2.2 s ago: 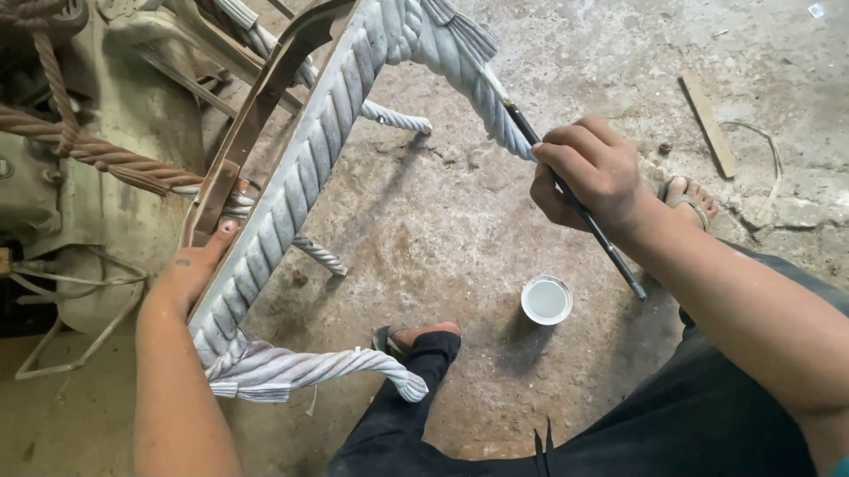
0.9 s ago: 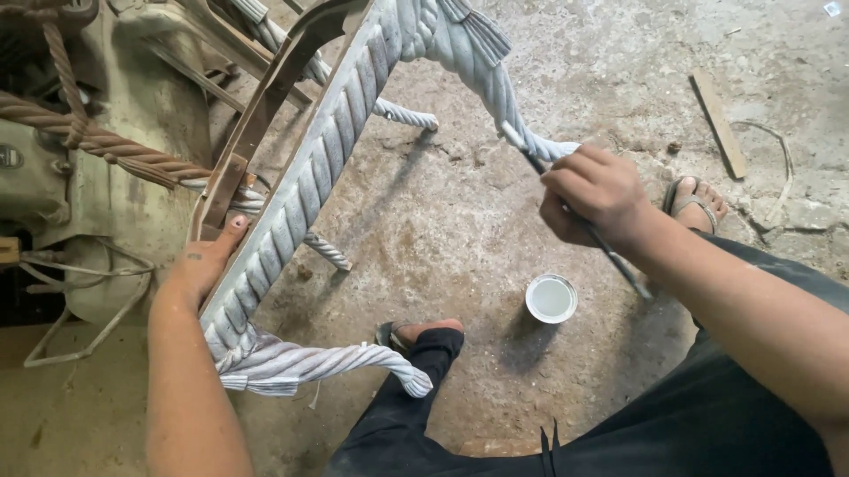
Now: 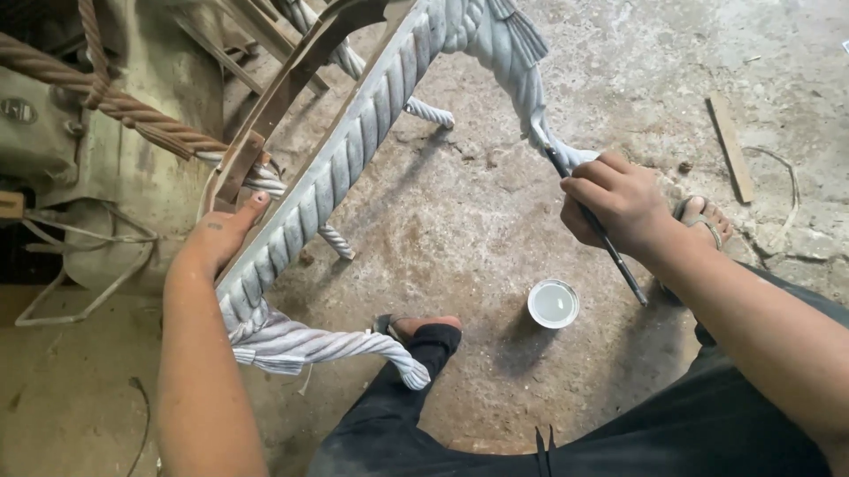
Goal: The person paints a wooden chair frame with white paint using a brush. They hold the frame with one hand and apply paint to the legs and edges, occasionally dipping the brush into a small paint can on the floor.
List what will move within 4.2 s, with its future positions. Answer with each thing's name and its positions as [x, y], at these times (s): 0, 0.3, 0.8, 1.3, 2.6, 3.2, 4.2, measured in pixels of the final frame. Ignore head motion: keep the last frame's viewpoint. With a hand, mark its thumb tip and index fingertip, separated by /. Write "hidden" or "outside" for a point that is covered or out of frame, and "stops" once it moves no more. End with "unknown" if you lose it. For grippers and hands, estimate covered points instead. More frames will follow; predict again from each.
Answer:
carved wooden chair frame: [332, 166] [335, 169] [340, 170] [344, 172] [349, 167] [371, 152] [406, 190]
long black-handled paintbrush: [590, 216] [608, 203] [572, 206] [593, 194] [583, 204] [583, 227] [631, 161]
left hand: [266, 192]/[249, 230] [267, 195]/[250, 232] [268, 192]/[239, 242] [269, 193]/[258, 240] [274, 195]/[260, 239] [277, 199]/[260, 237] [307, 220]/[274, 263]
right hand: [566, 189]/[566, 193] [584, 182]/[579, 180] [559, 185]/[554, 183] [579, 170]/[569, 176] [564, 178]/[558, 187] [569, 213]/[571, 220] [616, 85]/[593, 78]

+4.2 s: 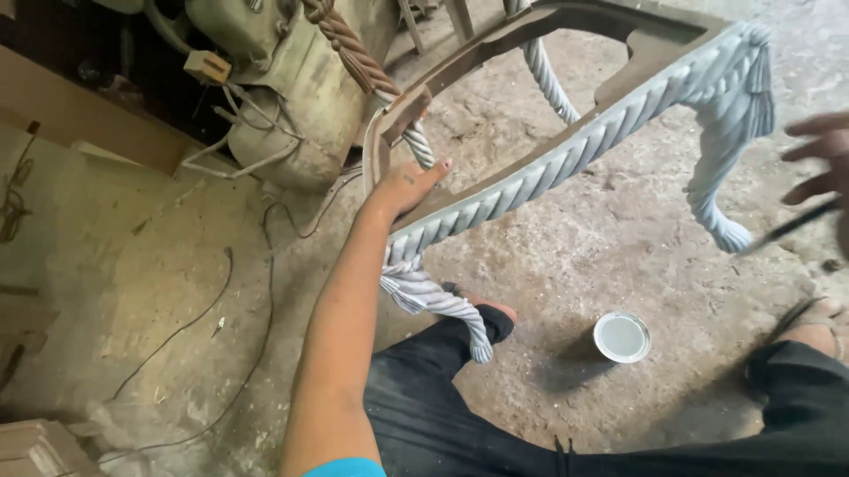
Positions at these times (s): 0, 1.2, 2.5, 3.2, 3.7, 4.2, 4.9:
carved wooden chair frame: [550, 166] [534, 207] [443, 198] [382, 213] [385, 200] [395, 197] [392, 196]
long black-handled paintbrush: [796, 223] [681, 188] [827, 194] [640, 340] [660, 348] [666, 361] [679, 378]
left hand: [453, 159]/[410, 185] [368, 234]/[389, 235] [423, 217]/[423, 187] [357, 206]/[367, 190] [378, 186]/[374, 179] [376, 200]/[373, 182] [367, 195]/[370, 178]
right hand: [820, 139]/[792, 126] [591, 196]/[612, 138] [804, 162]/[804, 174] [630, 338]/[629, 336] [644, 345]/[644, 341] [672, 351]/[666, 363] [675, 367]/[667, 374]

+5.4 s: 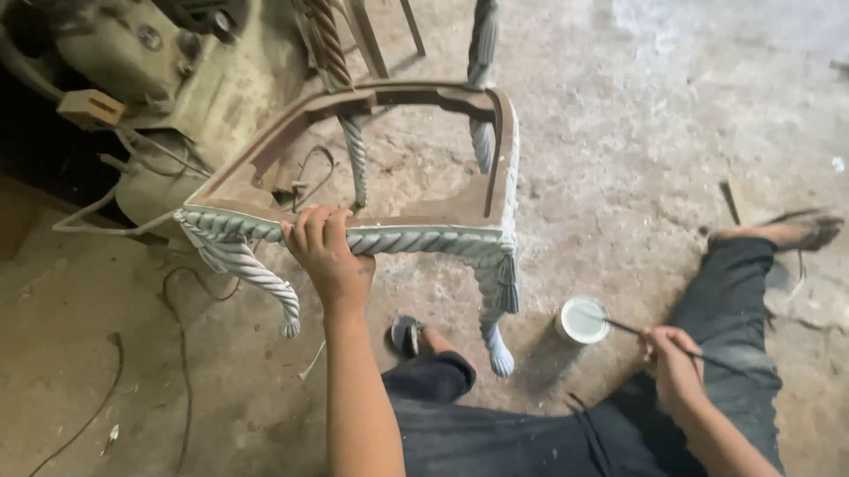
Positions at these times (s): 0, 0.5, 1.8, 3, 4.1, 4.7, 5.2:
carved wooden chair frame: [378, 236] [372, 210] [364, 205] [367, 207] [375, 206] stops
long black-handled paintbrush: [663, 342] [666, 365] [574, 340] [550, 355] [623, 361] [621, 369] [614, 371]
left hand: [349, 243]/[348, 218] [352, 209]/[346, 196] [335, 214]/[345, 186] [347, 214]/[349, 189] [393, 196]/[351, 192] [381, 195]/[353, 192] [378, 195]/[353, 191]
right hand: [650, 330]/[648, 337] [642, 349]/[659, 365] [544, 304]/[544, 290] [519, 305]/[521, 303] [576, 319]/[575, 306] [569, 319]/[564, 312] [575, 334]/[569, 323]

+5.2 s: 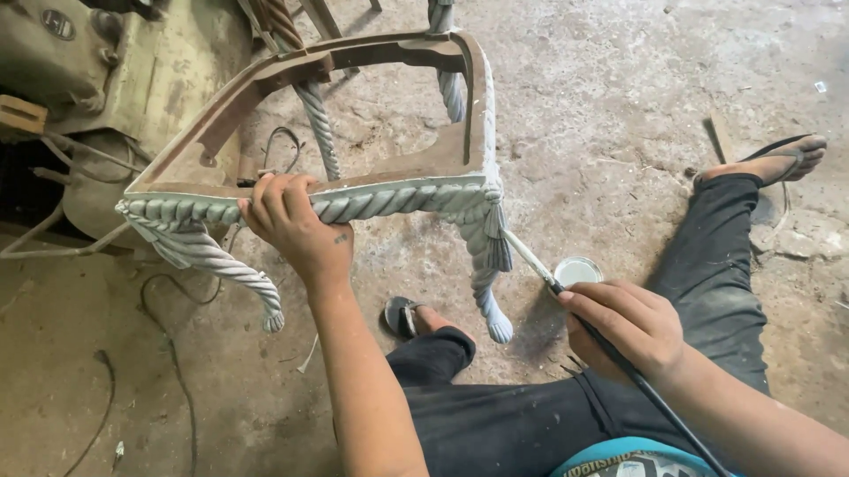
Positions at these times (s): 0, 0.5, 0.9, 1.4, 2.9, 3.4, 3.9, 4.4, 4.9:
long black-handled paintbrush: [613, 352] [587, 350] [593, 349] [587, 351] [545, 342] [580, 308] [552, 316] [551, 320] [590, 300]
left hand: [341, 183]/[312, 182] [339, 183]/[314, 180] [349, 181]/[314, 180] [325, 187]/[313, 178] [307, 216]/[310, 181] [313, 211]/[310, 186] [309, 210]/[310, 183] [310, 211]/[311, 187] [313, 201]/[312, 185]
right hand: [569, 316]/[562, 305] [544, 309]/[542, 300] [550, 307]/[548, 299] [554, 321]/[549, 302] [516, 311]/[515, 300] [513, 270]/[518, 274] [499, 270]/[511, 266] [504, 279]/[515, 274] [550, 268]/[562, 257]

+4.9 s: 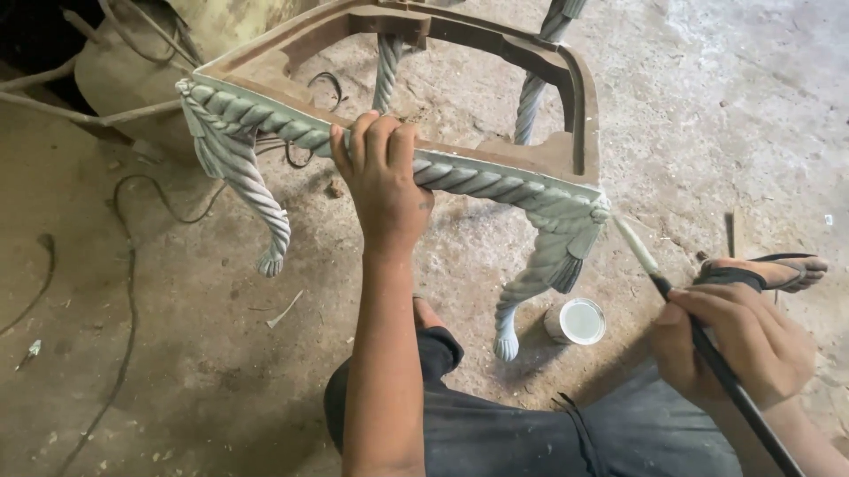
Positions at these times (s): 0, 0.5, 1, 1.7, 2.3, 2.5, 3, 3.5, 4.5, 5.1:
carved wooden chair frame: [431, 168] [429, 168] [432, 170] [418, 227] [417, 237] [425, 232] [444, 220] [458, 203] [464, 178] [484, 169]
long black-handled paintbrush: [706, 348] [699, 350] [682, 360] [749, 318] [745, 312] [755, 316] [752, 314] [737, 325] [763, 270] [731, 327]
left hand: [403, 155]/[414, 138] [408, 169]/[414, 140] [405, 167]/[414, 140] [400, 218]/[398, 196] [443, 243]/[389, 210] [449, 245]/[389, 200] [460, 199]/[413, 187] [459, 169]/[435, 170] [488, 174]/[430, 137] [473, 126]/[467, 129]
right hand: [671, 304]/[678, 296] [655, 295]/[648, 291] [653, 308]/[647, 304] [697, 289]/[683, 302] [678, 289]/[664, 302] [703, 286]/[685, 302] [674, 270]/[658, 283] [685, 296]/[670, 299] [699, 254]/[686, 271] [671, 296]/[658, 300]

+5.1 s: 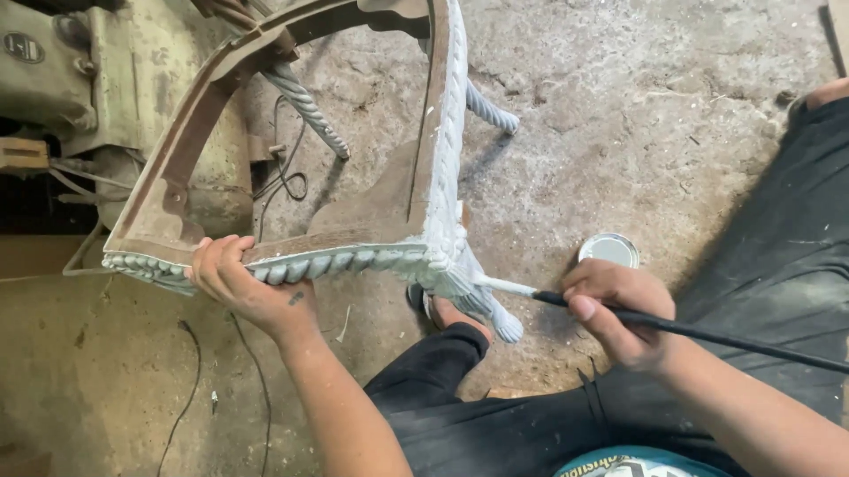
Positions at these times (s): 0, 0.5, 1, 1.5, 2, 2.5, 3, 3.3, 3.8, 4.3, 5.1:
carved wooden chair frame: [295, 262] [291, 258] [287, 255] [286, 258] [286, 259] [282, 259] [277, 253] [279, 219] [274, 161] [265, 164] [263, 158]
long black-handled paintbrush: [657, 323] [670, 320] [693, 338] [644, 288] [653, 261] [665, 258] [681, 276] [670, 305] [530, 376] [515, 360] [519, 369]
left hand: [249, 240]/[256, 236] [300, 234]/[249, 243] [284, 244]/[248, 238] [309, 252]/[249, 241] [304, 264]/[246, 240] [304, 255]/[246, 241] [303, 235]/[244, 233] [266, 205]/[239, 216] [257, 186]/[232, 166] [244, 189]/[221, 167] [243, 185]/[218, 162]
right hand: [572, 303]/[565, 306] [573, 293]/[561, 299] [645, 312]/[631, 312] [589, 282]/[567, 283] [620, 260]/[618, 256] [630, 256]/[623, 267] [646, 269]/[642, 270] [644, 287]/[636, 267] [514, 344]/[492, 338] [506, 324]/[478, 320] [500, 322]/[476, 314]

